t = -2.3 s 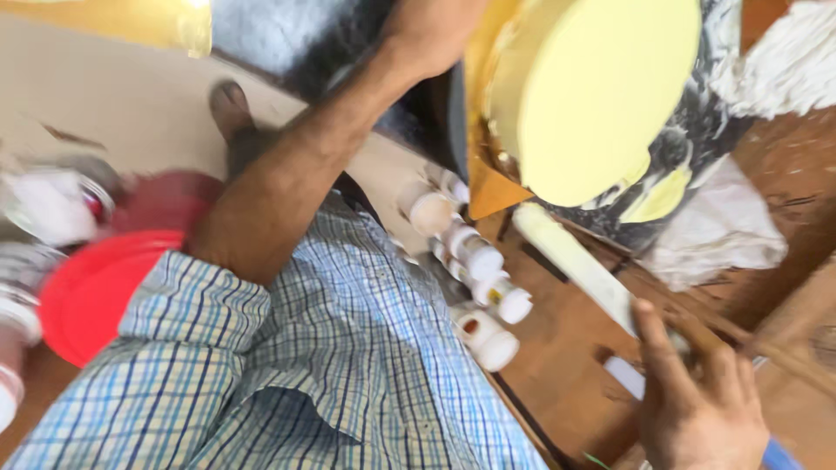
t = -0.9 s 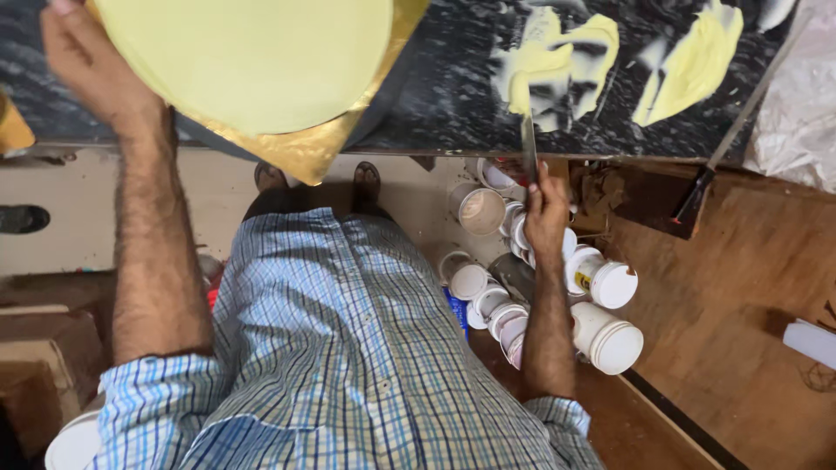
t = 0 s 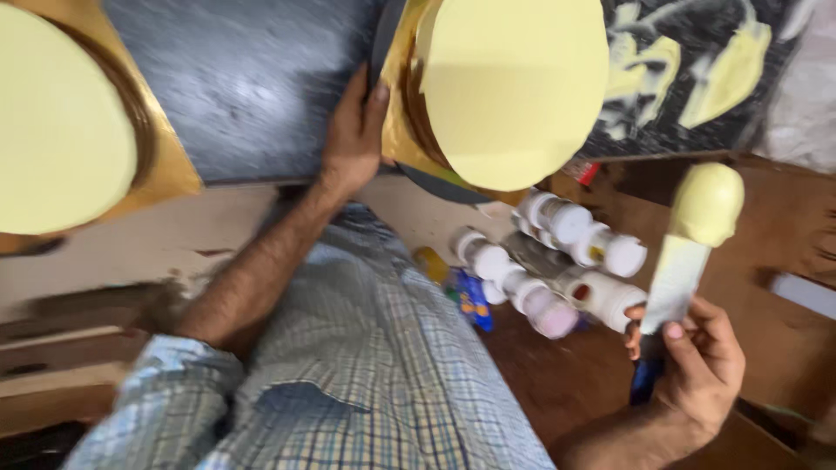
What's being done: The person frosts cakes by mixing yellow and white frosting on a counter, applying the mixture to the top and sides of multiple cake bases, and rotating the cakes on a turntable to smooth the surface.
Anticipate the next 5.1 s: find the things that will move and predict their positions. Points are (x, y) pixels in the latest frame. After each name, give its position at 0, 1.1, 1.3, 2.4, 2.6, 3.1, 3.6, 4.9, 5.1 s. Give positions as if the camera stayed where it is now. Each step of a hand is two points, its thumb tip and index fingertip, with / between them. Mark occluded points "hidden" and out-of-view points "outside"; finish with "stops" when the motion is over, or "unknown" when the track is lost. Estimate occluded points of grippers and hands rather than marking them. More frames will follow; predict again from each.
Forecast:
round yellow-frosted cake on gold board: (503, 85) (465, 94) (448, 92) (480, 122) (472, 102) (446, 98) (457, 100) (474, 91) (496, 86)
metal icing spatula with blue handle: (674, 281) (498, 72) (445, 96) (662, 241) (596, 207) (619, 158) (528, 158) (598, 185) (649, 175)
dark grey cake turntable: (451, 131) (414, 83) (403, 82) (441, 140) (453, 119) (454, 111) (461, 105) (475, 98) (490, 99)
left hand: (386, 91)/(376, 65) (393, 178)/(374, 116) (387, 178)/(365, 113) (358, 62)/(371, 52) (351, 57)/(367, 58) (347, 93)/(369, 89) (347, 88)/(375, 88) (385, 99)/(395, 79) (406, 88)/(415, 71)
right hand: (674, 327)/(677, 298) (542, 105)/(508, 78) (486, 116)/(453, 86) (606, 289)/(628, 273) (580, 222)/(605, 212) (600, 176)/(626, 164) (522, 183)/(540, 164) (578, 197)/(605, 183) (620, 202)/(652, 186)

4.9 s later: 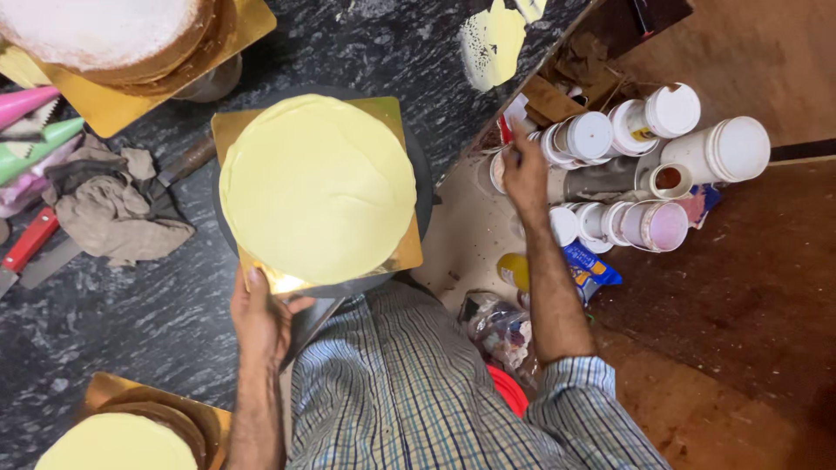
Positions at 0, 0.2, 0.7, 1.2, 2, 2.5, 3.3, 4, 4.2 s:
round yellow-frosted cake on gold board: (317, 191) (325, 174) (322, 163) (366, 164) (307, 225) (322, 229) (378, 186) (371, 181) (373, 181)
metal icing spatula with blue handle: (512, 124) (546, 72) (533, 165) (567, 210) (348, 247) (395, 275) (597, 114) (554, 120) (487, 141)
dark grey cake turntable: (323, 193) (331, 184) (325, 179) (346, 213) (310, 253) (327, 271) (379, 200) (382, 191) (382, 190)
left hand: (253, 268)/(260, 241) (257, 250)/(265, 225) (255, 249)/(259, 221) (317, 245)/(301, 218) (277, 224)/(273, 203) (269, 212)/(283, 191) (255, 198)/(283, 194) (252, 189)/(282, 178) (253, 184)/(286, 175)
right hand: (507, 149)/(516, 117) (548, 114)/(558, 77) (549, 196)/(542, 172) (602, 278)/(578, 220) (369, 253)/(331, 246) (434, 318)/(394, 293) (601, 161)/(611, 131) (553, 157)/(550, 131) (518, 172)/(505, 146)

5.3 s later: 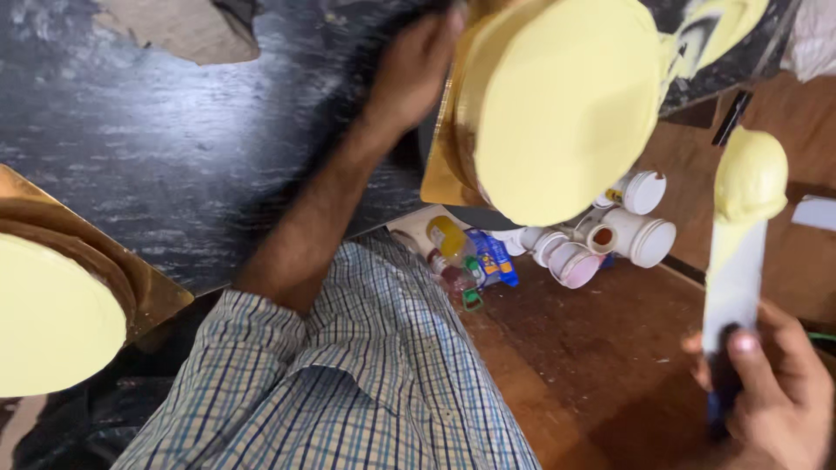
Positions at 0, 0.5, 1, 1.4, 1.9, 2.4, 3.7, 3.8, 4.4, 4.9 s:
round yellow-frosted cake on gold board: (555, 111) (525, 127) (540, 118) (552, 114) (565, 135) (547, 154) (505, 69) (500, 77) (501, 79) (516, 100)
metal icing spatula with blue handle: (734, 281) (591, 191) (551, 174) (578, 146) (576, 139) (652, 318) (612, 118) (613, 124) (636, 144) (617, 229)
dark grey cake turntable: (477, 117) (458, 161) (474, 151) (482, 154) (492, 160) (479, 171) (491, 83) (488, 92) (490, 97) (478, 126)
left hand: (447, 16)/(452, 29) (470, 13)/(486, 39) (496, 6)/(518, 33) outside/(514, 46) outside/(535, 18) (525, 11)/(495, 39) outside outside outside outside
right hand: (734, 341)/(737, 313) (690, 253)/(644, 196) (622, 210)/(556, 163) (633, 197)/(564, 142) (633, 201)/(598, 153) (670, 379)/(684, 337) (585, 151)/(601, 135) (577, 140)/(599, 130) (614, 185)/(635, 164) (609, 261)/(612, 236)

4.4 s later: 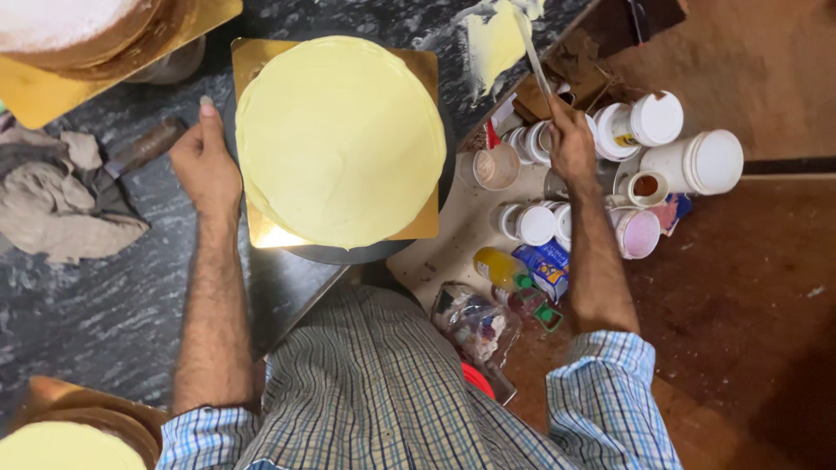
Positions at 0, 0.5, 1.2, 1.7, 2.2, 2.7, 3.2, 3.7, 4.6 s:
round yellow-frosted cake on gold board: (340, 141) (349, 152) (272, 181) (252, 200) (255, 194) (343, 189) (343, 144) (339, 150) (352, 154)
metal icing spatula with blue handle: (539, 78) (547, 179) (309, 198) (252, 252) (273, 232) (495, 262) (544, 62) (550, 18) (522, 98)
dark grey cake turntable: (342, 159) (340, 190) (280, 222) (261, 229) (265, 227) (324, 210) (340, 160) (342, 154) (352, 168)
left hand: (206, 105)/(224, 149) (196, 148)/(229, 143) (223, 184)/(241, 171) (201, 179)/(229, 171) (194, 164)/(215, 152) (236, 151)/(261, 145) (227, 152)/(243, 144) (222, 144)/(249, 143) (231, 140)/(259, 146)
right hand: (552, 127)/(554, 96) (558, 215)/(551, 187) (340, 235)/(305, 207) (245, 271)/(244, 248) (298, 297)/(269, 255) (539, 334)/(517, 287) (539, 111)/(544, 87) (551, 56)/(559, 30) (542, 137)/(536, 111)

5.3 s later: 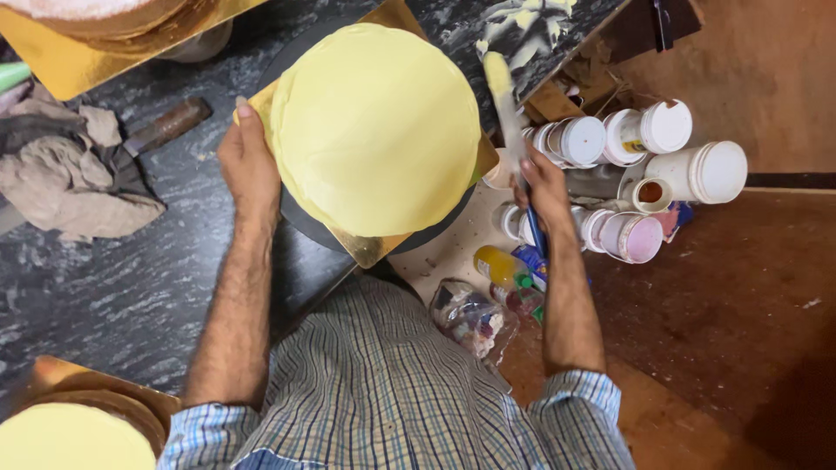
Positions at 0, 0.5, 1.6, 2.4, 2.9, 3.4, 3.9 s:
round yellow-frosted cake on gold board: (375, 131) (416, 138) (356, 140) (389, 142) (371, 156) (474, 114) (437, 96)
metal icing spatula with blue handle: (517, 150) (655, 229) (399, 151) (429, 140) (434, 86) (485, 280) (573, 58)
dark grey cake turntable: (366, 144) (386, 170) (355, 180) (383, 191) (364, 198) (431, 160) (420, 117)
left hand: (240, 105)/(272, 118) (281, 115)/(305, 130) (307, 127)/(337, 128) (326, 97)/(354, 118) (304, 117)/(337, 115) (369, 45)/(379, 68) (313, 99)/(333, 109)
right hand: (525, 163)/(525, 140) (668, 283)/(668, 248) (444, 168)/(381, 138) (476, 142)/(428, 125) (492, 161)/(477, 138) (560, 334)/(501, 276) (569, 109)/(575, 72)

